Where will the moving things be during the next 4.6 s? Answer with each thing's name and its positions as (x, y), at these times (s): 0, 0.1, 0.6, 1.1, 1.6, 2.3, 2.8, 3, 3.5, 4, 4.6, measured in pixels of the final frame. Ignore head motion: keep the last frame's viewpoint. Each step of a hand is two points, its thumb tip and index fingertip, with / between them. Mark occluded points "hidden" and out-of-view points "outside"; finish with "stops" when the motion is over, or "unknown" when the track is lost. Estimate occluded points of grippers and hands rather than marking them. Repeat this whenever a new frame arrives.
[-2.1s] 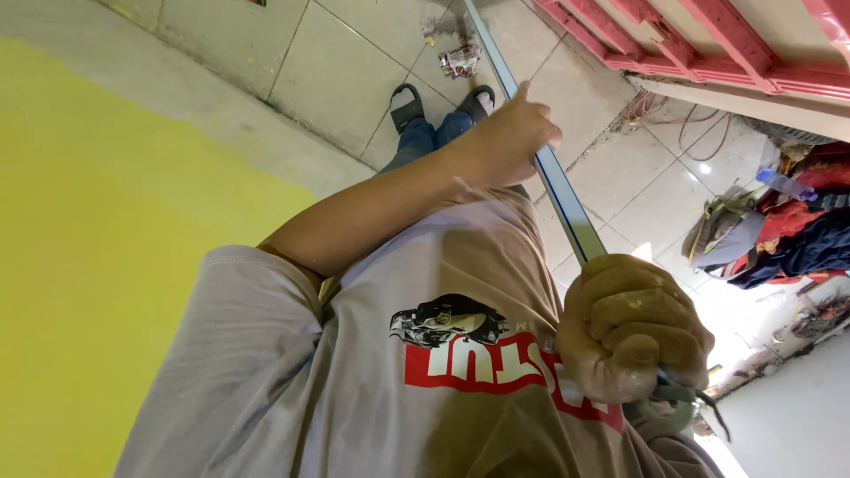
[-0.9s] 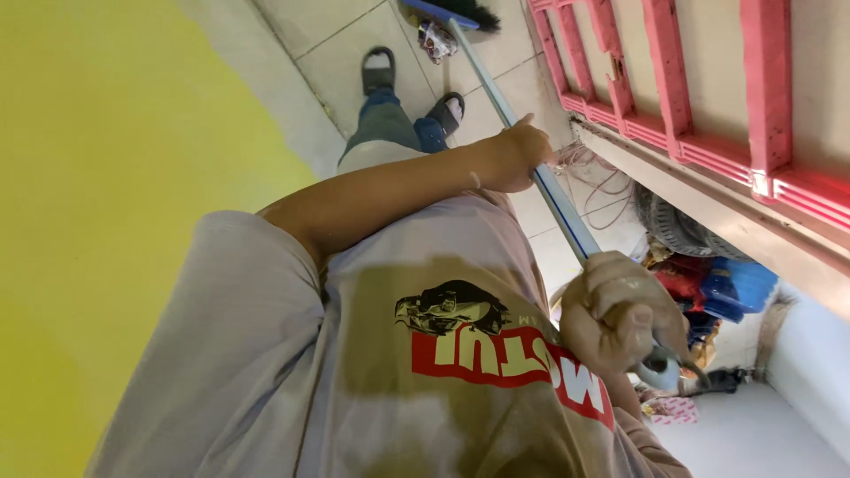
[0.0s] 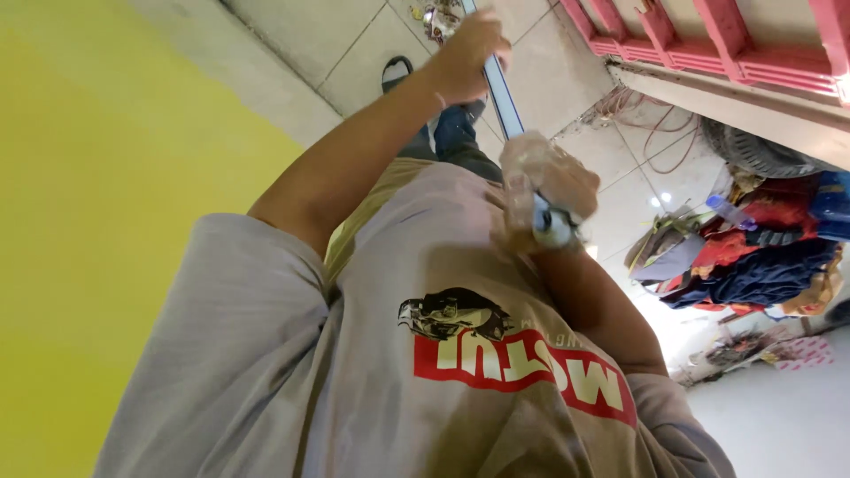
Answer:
long-handled broom with blue head and black bristles: (494, 74) (501, 94) (526, 178) (466, 111) (477, 153) (595, 262) (526, 210) (515, 188) (594, 244) (600, 277) (544, 186)
crumpled foil wrapper: (441, 23) (441, 23) (447, 76) hidden hidden (476, 177) (458, 166) (458, 166) (485, 191) (481, 228) (503, 241)
left hand: (500, 70)/(498, 68) (503, 96)/(505, 96) (517, 182)/(519, 183) (485, 108)/(473, 111) (479, 129)/(479, 139) (584, 226)/(592, 230) (523, 163)/(525, 162) (515, 147)/(512, 148) (592, 215)/(595, 213) (599, 247)/(601, 245) (538, 145)/(537, 147)
right hand: (536, 173)/(537, 178) (534, 208)/(528, 212) (600, 303)/(585, 312) (495, 260)/(501, 251) (497, 266)/(503, 278) (687, 407)/(683, 403) (576, 338)/(581, 333) (550, 292)/(559, 300) (672, 370)/(677, 374) (696, 443)/(695, 431) (581, 296)/(573, 296)

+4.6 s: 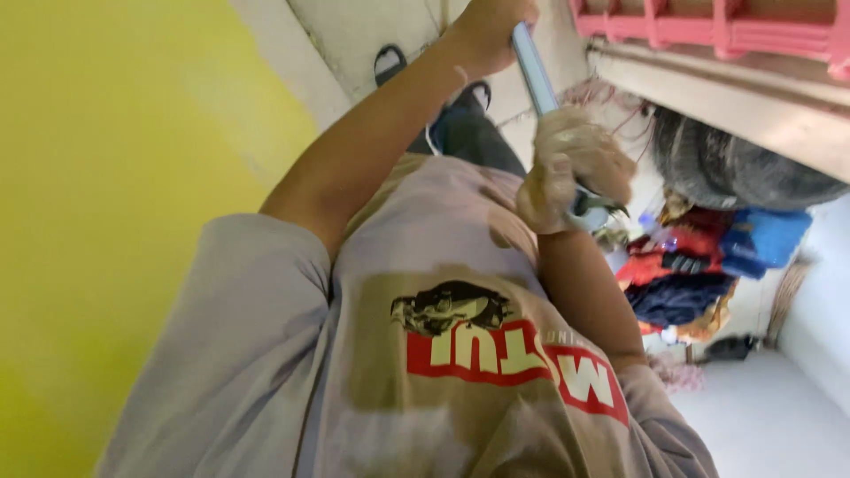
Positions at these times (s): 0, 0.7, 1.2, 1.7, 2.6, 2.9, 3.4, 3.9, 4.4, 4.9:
long-handled broom with blue head and black bristles: (526, 48) (626, 164) (629, 183) (580, 102) (598, 225) (565, 191) (516, 110) (538, 211) (585, 215) (591, 218)
crumpled foil wrapper: (466, 80) (497, 105) (536, 123) (501, 126) (467, 129) (463, 124) (457, 120) (450, 116) (475, 151) (518, 228)
left hand: (520, 41)/(519, 40) (607, 158)/(610, 157) (601, 170)/(600, 174) unknown
right hand: (558, 144)/(545, 153) (773, 278)/(758, 289) (749, 327)/(726, 322) (588, 171)/(587, 191) (730, 390)/(720, 386) (646, 362)/(641, 360) (560, 212)/(560, 233) (600, 335)/(592, 350) (701, 368)/(714, 359) (653, 316)/(642, 303)

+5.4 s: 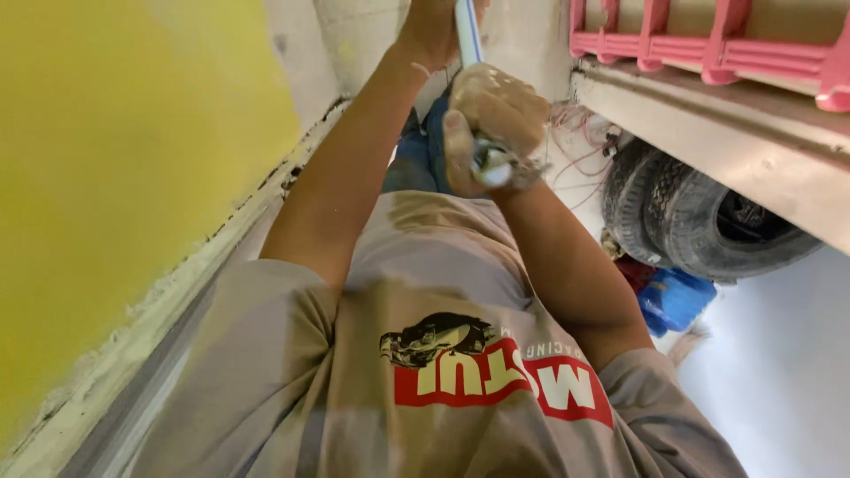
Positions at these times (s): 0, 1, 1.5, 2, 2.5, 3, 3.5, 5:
long-handled broom with blue head and black bristles: (467, 27) (523, 281) (584, 388) (566, 333) (520, 405) (520, 410) (543, 344) (546, 327)
left hand: (491, 27)/(476, 27) (542, 263)/(531, 259) unknown
right hand: (457, 110)/(464, 125) (574, 459)/(589, 457) (558, 357)/(557, 357) (610, 451)/(611, 455) outside (525, 446)/(526, 442) (566, 456)/(565, 454) (568, 431)/(564, 432)

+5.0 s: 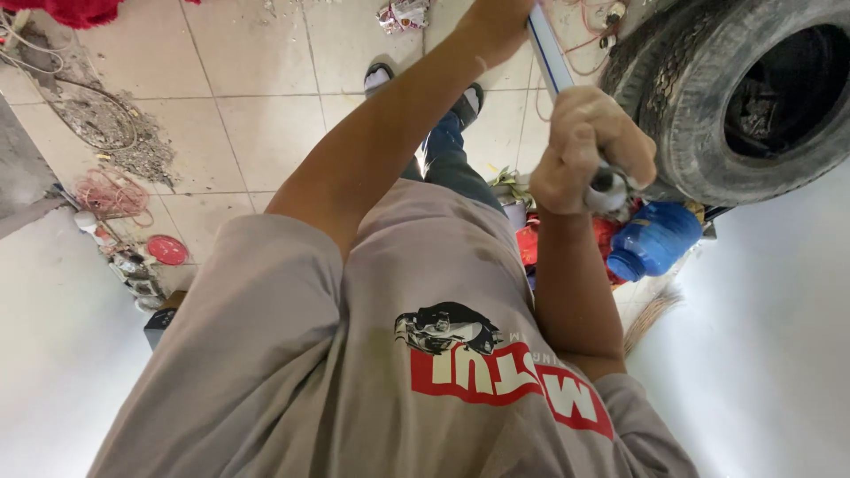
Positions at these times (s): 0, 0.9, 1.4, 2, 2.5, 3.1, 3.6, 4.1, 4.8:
long-handled broom with blue head and black bristles: (542, 33) (531, 202) (488, 88) (520, 184) (419, 48) (506, 146) (451, 87) (468, 164) (459, 155)
left hand: (537, 24)/(536, 15) (530, 189)/(529, 182) (502, 66)/(495, 64) (526, 160)/(531, 153) (433, 17)/(431, 14) (506, 117)/(508, 114) (460, 64)/(464, 56) (476, 142)/(481, 129) (464, 128)/(468, 118)
right hand: (582, 126)/(571, 143) (642, 409)/(635, 400) (534, 199)/(528, 220) (631, 382)/(618, 375) (444, 158)/(454, 169) (597, 316)/(602, 305) (495, 215)/(507, 220) (534, 307)/(546, 308) (526, 275)/(547, 283)

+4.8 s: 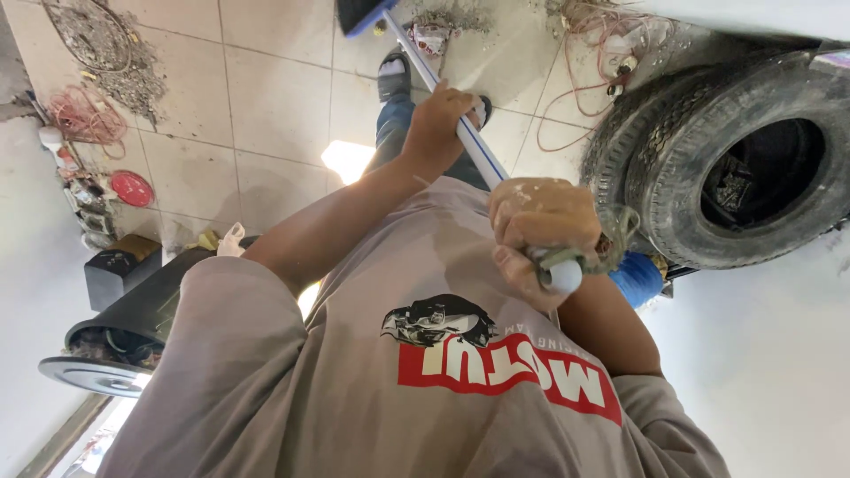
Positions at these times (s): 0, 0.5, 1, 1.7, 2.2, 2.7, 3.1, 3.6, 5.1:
long-handled broom with blue head and black bristles: (465, 129) (541, 183) (429, 174) (454, 208) (607, 255) (648, 282) (597, 212) (671, 250) (654, 316)
crumpled foil wrapper: (429, 41) (458, 86) (480, 56) (480, 56) (480, 56) (480, 56) (480, 56) hidden (653, 246)
left hand: (472, 113)/(478, 105) (542, 169)/(557, 156) (458, 147)/(463, 126) (478, 176)/(474, 176) (593, 224)/(600, 223) (623, 243)/(637, 240) (595, 180)/(594, 180) (667, 225)/(676, 225) (649, 288)/(656, 292)
right hand: (508, 245)/(526, 256) (586, 332)/(598, 338) (500, 327)/(487, 293) (508, 299)/(502, 315) (704, 359)/(690, 368) (776, 448)/(757, 445) (711, 304)/(707, 315) (785, 366)/(782, 378) (679, 455)/(683, 463)

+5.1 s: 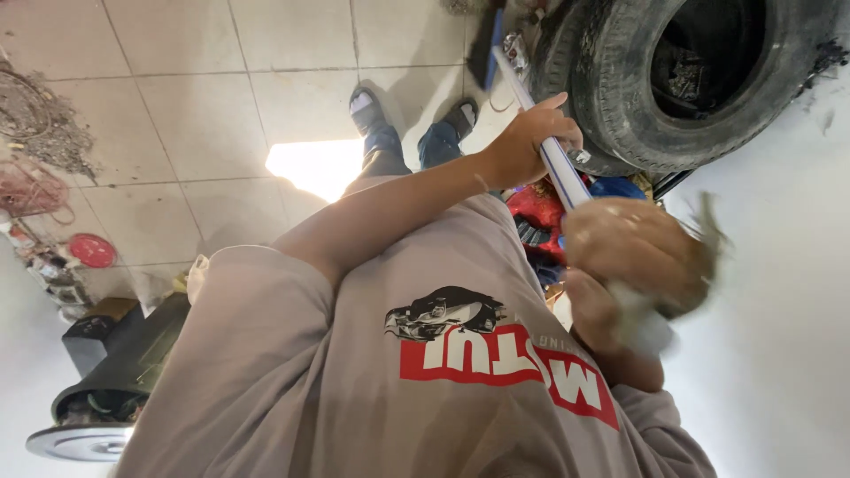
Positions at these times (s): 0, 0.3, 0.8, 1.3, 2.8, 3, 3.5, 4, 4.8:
long-handled broom with blue head and black bristles: (549, 147) (574, 130) (689, 91) (651, 87) (424, 2) outside outside outside outside
crumpled foil wrapper: (515, 56) (523, 39) stops
left hand: (566, 147)/(573, 147) (571, 135)/(577, 132) (661, 102)/(674, 97) (626, 94)/(635, 88) (459, 28)/outside outside outside outside outside
right hand: (573, 263)/(584, 275) (697, 248)/(701, 264) outside (694, 159)/(709, 171) (414, 67)/(428, 74) (391, 31)/(409, 65) outside outside outside

